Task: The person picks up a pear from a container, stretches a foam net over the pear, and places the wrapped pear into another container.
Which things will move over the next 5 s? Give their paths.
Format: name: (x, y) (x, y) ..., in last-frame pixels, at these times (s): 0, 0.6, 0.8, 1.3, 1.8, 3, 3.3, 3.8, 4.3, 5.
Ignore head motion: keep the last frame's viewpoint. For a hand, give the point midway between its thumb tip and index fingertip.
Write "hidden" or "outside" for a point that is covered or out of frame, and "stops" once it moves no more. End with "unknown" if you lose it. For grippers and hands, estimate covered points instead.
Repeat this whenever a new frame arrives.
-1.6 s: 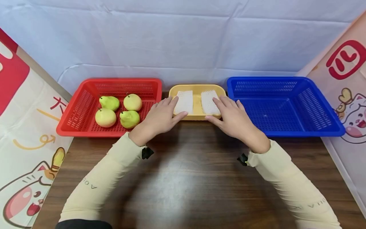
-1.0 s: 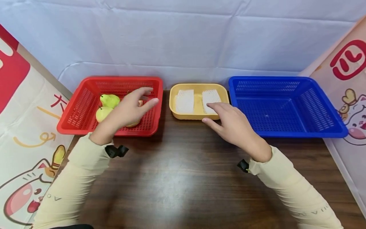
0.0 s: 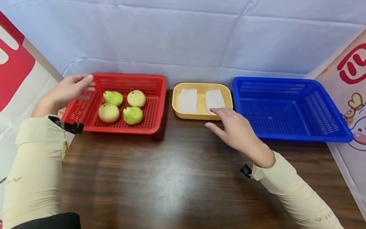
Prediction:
round yellow pear: (109, 113) (109, 113) (109, 113) (109, 113) (109, 113) (106, 111) (107, 104) (105, 97) (109, 101) (131, 125)
left hand: (98, 78) (108, 99) (110, 103) (113, 107) (115, 108) (114, 107) (114, 101) (115, 94) (118, 99) (138, 121)
right hand: (212, 117) (211, 118) (208, 119) (196, 116) (184, 120) (167, 129) (167, 127) (167, 124) (165, 124) (163, 116)

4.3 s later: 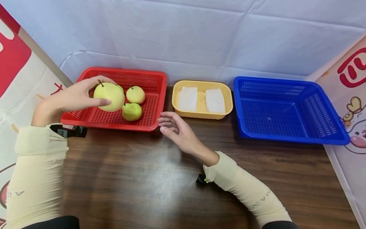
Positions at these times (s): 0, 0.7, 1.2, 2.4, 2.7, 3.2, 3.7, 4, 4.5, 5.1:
round yellow pear: (109, 97) (131, 123) (148, 131) (162, 138) (174, 139) (192, 142) (199, 141) (200, 140) (200, 139) (201, 137)
left hand: (117, 95) (138, 117) (151, 128) (163, 139) (175, 138) (194, 141) (201, 139) (202, 138) (203, 137) (203, 135)
right hand: (165, 121) (164, 113) (159, 115) (168, 135) (180, 135) (199, 140) (205, 139) (206, 139) (207, 138) (208, 135)

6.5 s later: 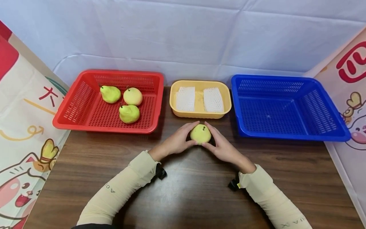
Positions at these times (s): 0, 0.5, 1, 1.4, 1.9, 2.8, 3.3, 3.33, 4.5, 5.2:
white foam net sleeve: (186, 99) (186, 99) (186, 99) (186, 99) (186, 99) (189, 97) (190, 96) (190, 96) (190, 89) (194, 92)
left hand: (203, 132) (197, 126) (193, 110) (193, 97) (190, 94) (194, 105) (193, 103) (193, 103) (189, 90) (190, 89)

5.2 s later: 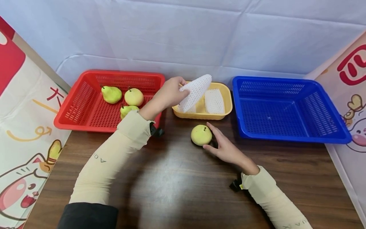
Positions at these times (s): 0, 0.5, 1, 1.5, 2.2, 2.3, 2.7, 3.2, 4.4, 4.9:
white foam net sleeve: (195, 93) (192, 96) (195, 112) (202, 123) (205, 125) (205, 125) (205, 123) (214, 136) (213, 137) (206, 137)
left hand: (191, 90) (187, 93) (193, 110) (199, 120) (203, 121) (204, 120) (194, 104) (203, 111) (207, 110) (204, 108)
right hand: (209, 134) (213, 130) (225, 112) (224, 110) (226, 113) (227, 112) (230, 111) (226, 115) (220, 119) (217, 120)

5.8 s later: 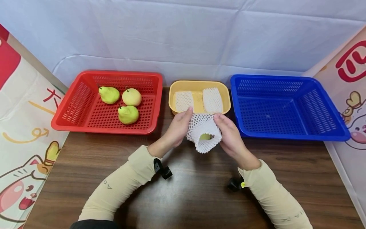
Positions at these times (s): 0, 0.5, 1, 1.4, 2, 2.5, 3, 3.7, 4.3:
left hand: (201, 113) (196, 117) (193, 118) (193, 120) (196, 122) (194, 124) (193, 124) (195, 127) (202, 132)
right hand: (217, 117) (215, 122) (213, 122) (213, 124) (215, 124) (215, 125) (214, 126) (208, 132) (209, 133)

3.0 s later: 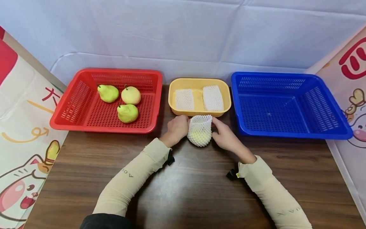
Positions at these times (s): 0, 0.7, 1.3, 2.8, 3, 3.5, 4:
round yellow pear: (200, 135) (200, 135) (199, 134) (200, 132) (202, 127) stops
left hand: (193, 123) (195, 126) (202, 131) (202, 132) (204, 129) stops
right hand: (214, 125) (209, 130) (209, 131) (207, 130) (209, 127) stops

